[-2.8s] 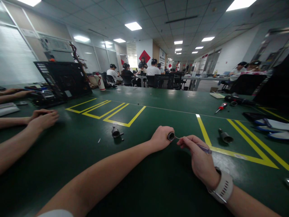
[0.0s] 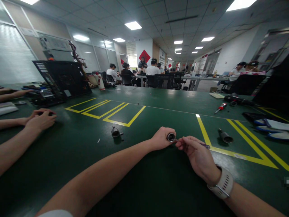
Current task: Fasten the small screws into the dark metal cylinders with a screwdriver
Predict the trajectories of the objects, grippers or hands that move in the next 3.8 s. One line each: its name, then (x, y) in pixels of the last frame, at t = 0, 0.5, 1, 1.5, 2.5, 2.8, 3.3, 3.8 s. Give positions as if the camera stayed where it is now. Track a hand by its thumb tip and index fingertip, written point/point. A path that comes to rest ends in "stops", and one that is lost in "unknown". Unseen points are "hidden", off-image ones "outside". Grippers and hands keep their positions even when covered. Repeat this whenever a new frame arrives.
purple-handled screwdriver: (191, 143) (192, 143) (192, 142) (193, 143) (195, 145) (193, 146) (191, 147) (189, 149)
left hand: (176, 141)/(173, 141) (177, 142)/(174, 141) (176, 142)/(174, 141) (177, 143)/(174, 141) (175, 144)/(173, 142) stops
right hand: (183, 137)/(181, 141) (184, 136)/(183, 140) (184, 137)/(183, 140) (185, 138)/(185, 142) (186, 139)/(187, 145) (185, 141)/(187, 148) (182, 142)/(184, 149) (179, 142)/(178, 148)

